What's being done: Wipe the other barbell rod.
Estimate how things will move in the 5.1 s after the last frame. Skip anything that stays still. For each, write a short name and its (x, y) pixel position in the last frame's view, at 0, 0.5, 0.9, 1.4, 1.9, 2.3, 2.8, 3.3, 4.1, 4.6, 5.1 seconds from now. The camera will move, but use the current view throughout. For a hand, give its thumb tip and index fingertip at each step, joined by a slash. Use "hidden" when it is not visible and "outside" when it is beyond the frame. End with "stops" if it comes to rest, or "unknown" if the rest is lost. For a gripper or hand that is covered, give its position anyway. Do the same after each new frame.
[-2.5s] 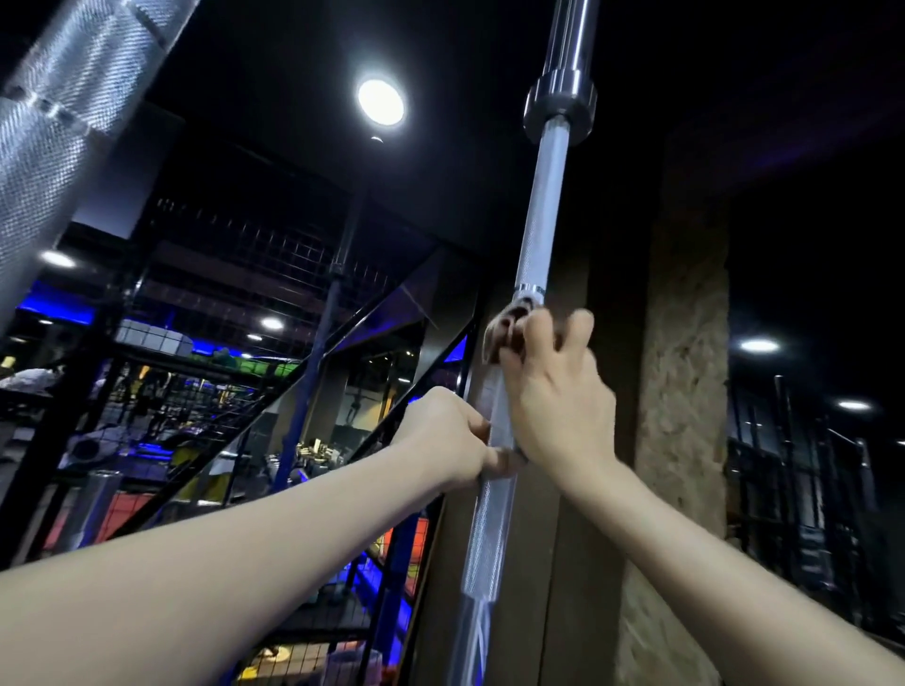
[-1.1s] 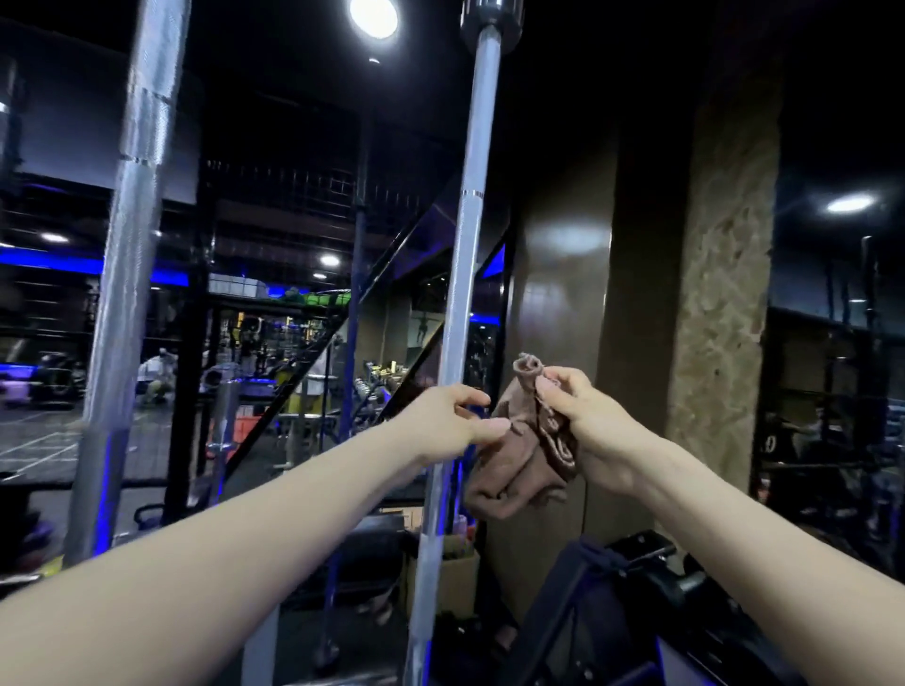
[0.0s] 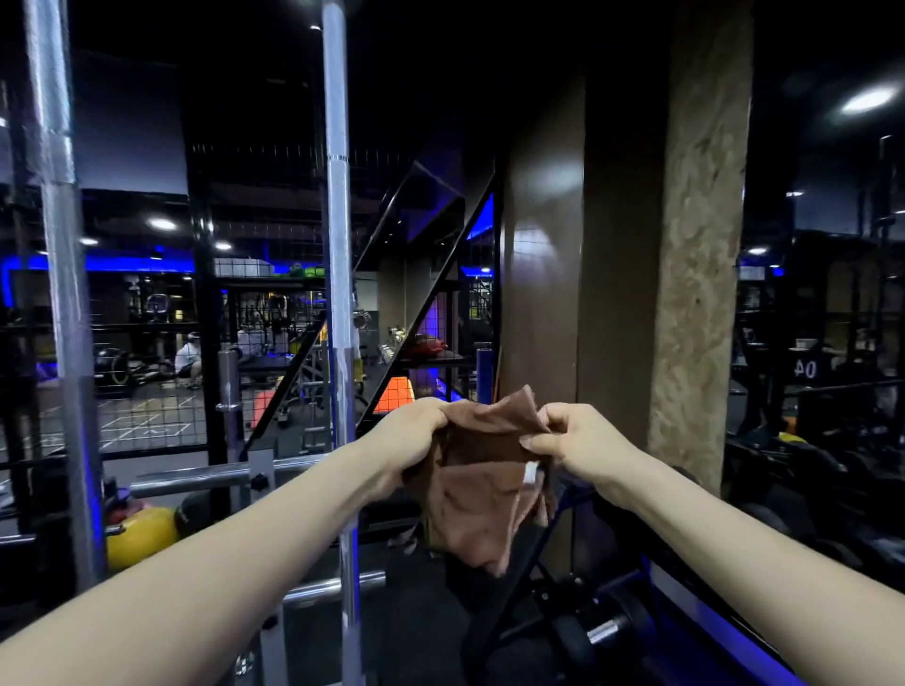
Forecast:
brown cleaning cloth: (481, 478) (460, 540) (495, 493) (472, 488) (461, 455) (440, 328) (383, 278) (363, 236) (376, 170) (338, 110) (361, 134)
left hand: (440, 424)/(477, 421) (451, 441)/(474, 436) (465, 393)/(481, 386) (431, 449)/(441, 418) (428, 392)/(417, 430) (414, 252)/(434, 277) (358, 244)/(341, 220) (342, 208)/(345, 189) (369, 139)/(366, 157) (321, 70)/(288, 31) (362, 98)/(314, 88)
right hand: (521, 444)/(538, 443) (541, 441)/(561, 435) (560, 422)/(521, 484) (505, 452)/(491, 416) (482, 391)/(510, 389) (426, 282)/(447, 280) (407, 238)/(413, 232) (386, 234)/(381, 228) (414, 145)/(396, 138) (375, 119)/(346, 85) (375, 93)/(367, 112)

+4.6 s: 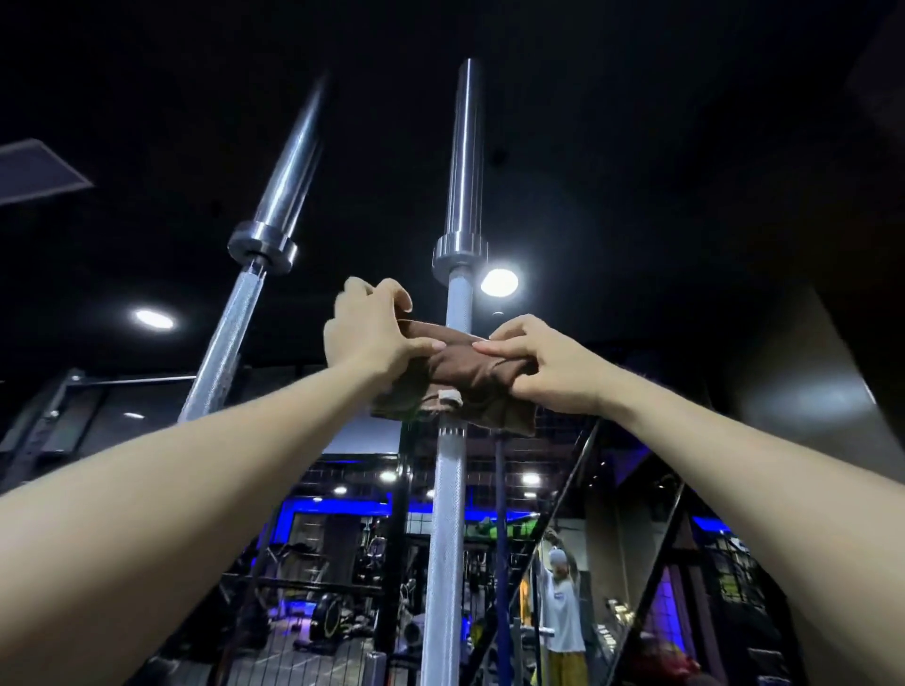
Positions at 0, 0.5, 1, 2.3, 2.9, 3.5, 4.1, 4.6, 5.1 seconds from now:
brown cleaning cloth: (460, 376) (496, 398) (491, 393) (490, 404) (495, 429) (496, 464) (497, 511) (499, 528) (493, 544)
left hand: (442, 339)/(410, 311) (493, 358)/(443, 358) (489, 364)/(442, 357) (485, 359)/(444, 350) (489, 392)/(447, 385) (491, 430)/(447, 419) (492, 476)/(446, 458) (492, 493)/(447, 473) (489, 506)/(446, 491)
right hand: (504, 379)/(470, 348) (508, 351)/(502, 372) (496, 340)/(499, 364) (484, 356)/(472, 385) (491, 385)/(482, 410) (483, 405)/(483, 435) (474, 425)/(473, 460) (480, 438)/(475, 464) (469, 453)/(473, 478)

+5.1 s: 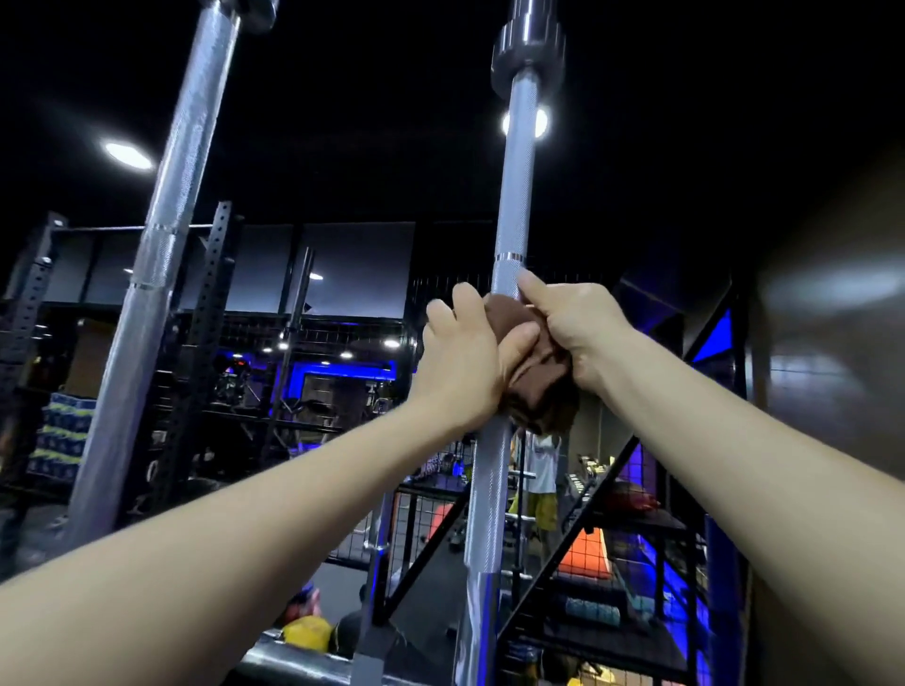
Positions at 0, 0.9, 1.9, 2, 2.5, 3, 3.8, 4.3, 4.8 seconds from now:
brown cleaning cloth: (530, 365) (527, 343) (521, 364) (516, 411) (517, 388) (513, 377) (518, 503) (520, 520) (515, 537)
left hand: (530, 323)/(477, 311) (522, 295)/(472, 293) (522, 317)/(469, 304) (518, 372)/(470, 359) (519, 335)/(465, 322) (518, 330)/(463, 320) (517, 460)/(460, 432) (515, 469)/(462, 450) (513, 487)/(461, 466)
right hand: (506, 271)/(506, 302) (530, 272)/(512, 302) (500, 290)/(494, 277) (500, 294)/(498, 283) (502, 293)/(510, 283) (481, 292)/(486, 289) (500, 294)/(504, 310) (499, 328)/(495, 333) (498, 340)/(489, 343)

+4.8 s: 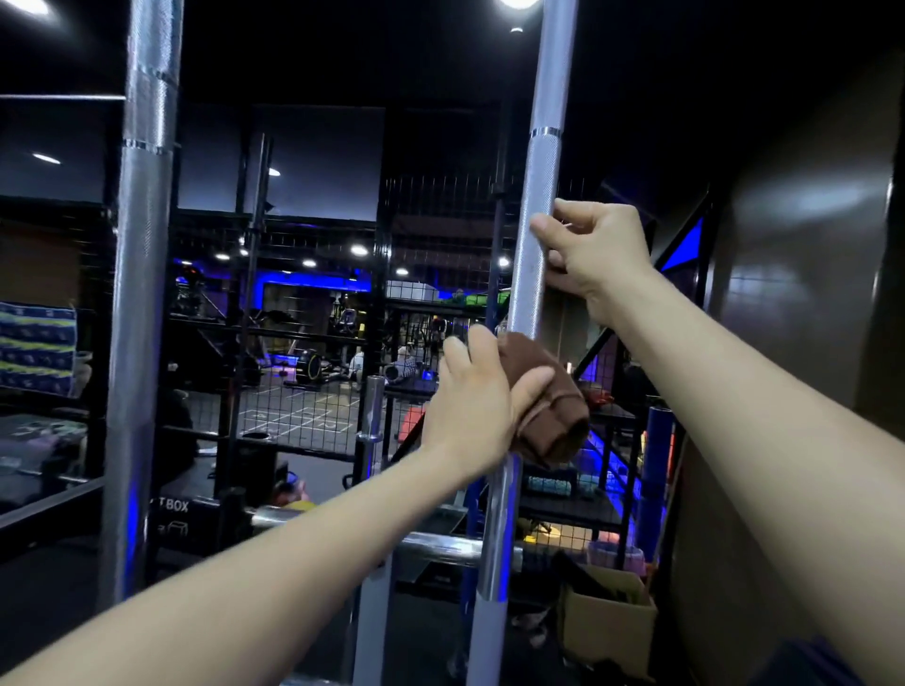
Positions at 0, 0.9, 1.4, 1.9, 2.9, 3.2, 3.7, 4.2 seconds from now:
brown cleaning cloth: (543, 400) (539, 354) (537, 383) (534, 413) (530, 500) (525, 546) (523, 560) (520, 564)
left hand: (544, 358)/(490, 344) (539, 309)/(488, 302) (535, 333)/(483, 321) (532, 366)/(479, 342) (528, 453)/(476, 419) (527, 503)/(478, 468) (524, 515)/(474, 479) (525, 521)/(474, 478)
right hand: (530, 224)/(522, 226) (517, 260)/(522, 256) (512, 284)/(511, 269) (511, 327)/(506, 319) (511, 386)/(506, 404) (516, 388)/(503, 385) (518, 393)/(507, 397) (509, 393)/(505, 399)

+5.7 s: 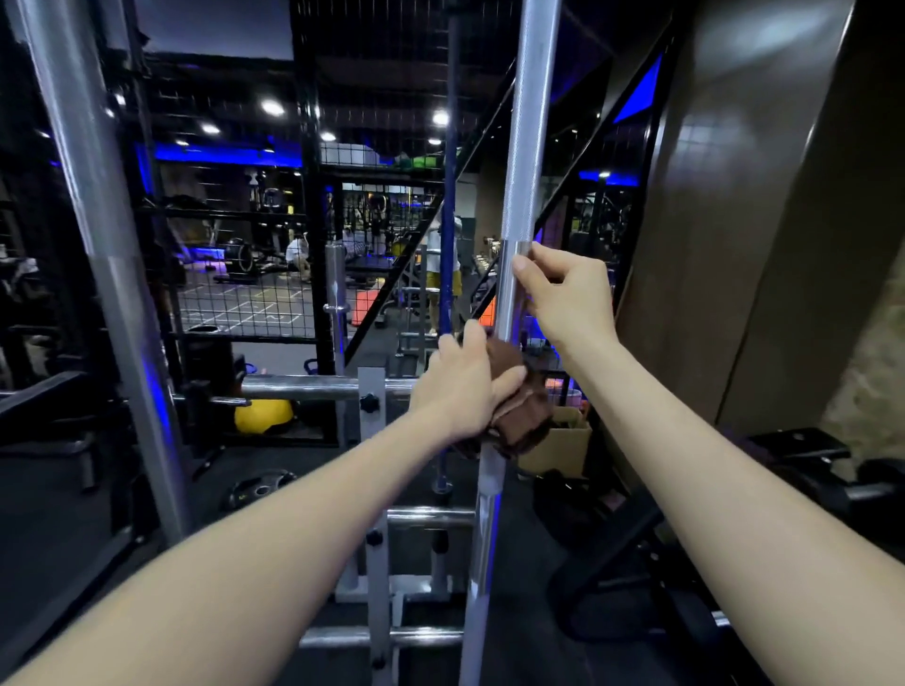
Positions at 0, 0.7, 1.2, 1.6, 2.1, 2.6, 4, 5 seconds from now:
brown cleaning cloth: (512, 400) (511, 429) (504, 453) (507, 430) (507, 431) (502, 452) (503, 445) (493, 472)
left hand: (519, 370)/(476, 350) (519, 399)/(478, 386) (529, 431)/(469, 403) (525, 405)/(476, 386) (527, 411)/(474, 392) (526, 431)/(475, 407) (524, 425)/(476, 402) (511, 457)/(467, 419)
right hand: (515, 255)/(511, 269) (503, 307)/(506, 318) (498, 311)/(499, 330) (502, 312)/(503, 328) (502, 313)/(501, 332) (504, 315)/(505, 342) (504, 329)/(511, 362) (500, 332)/(505, 368)

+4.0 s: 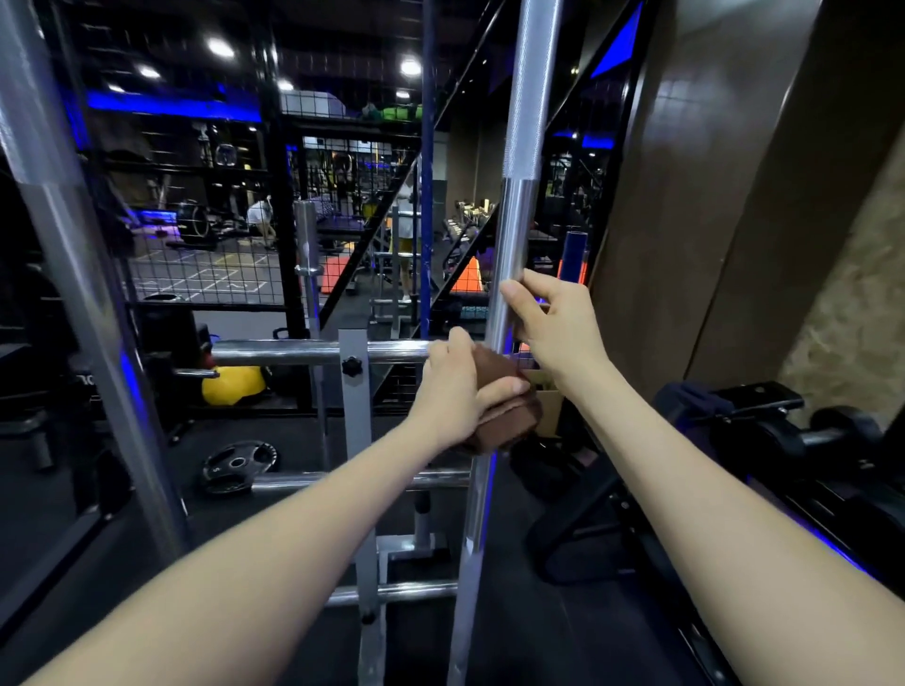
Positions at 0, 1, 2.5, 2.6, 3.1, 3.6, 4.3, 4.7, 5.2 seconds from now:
brown cleaning cloth: (502, 400) (492, 428) (520, 382) (513, 400) (523, 412) (527, 413) (515, 428) (515, 431) (521, 443)
left hand: (523, 379)/(473, 358) (511, 412)/(463, 375) (533, 370)/(486, 330) (535, 405)/(489, 363) (537, 410)/(486, 361) (540, 411)/(490, 364) (531, 431)/(486, 384) (533, 429)/(487, 382) (535, 437)/(493, 388)
right hand: (503, 279)/(511, 315) (500, 283)/(505, 320) (530, 284)/(541, 327) (536, 285)/(539, 330) (539, 291)/(549, 342) (543, 347)/(544, 386) (531, 364)/(523, 362) (530, 369)/(516, 397) (536, 381)/(523, 407)

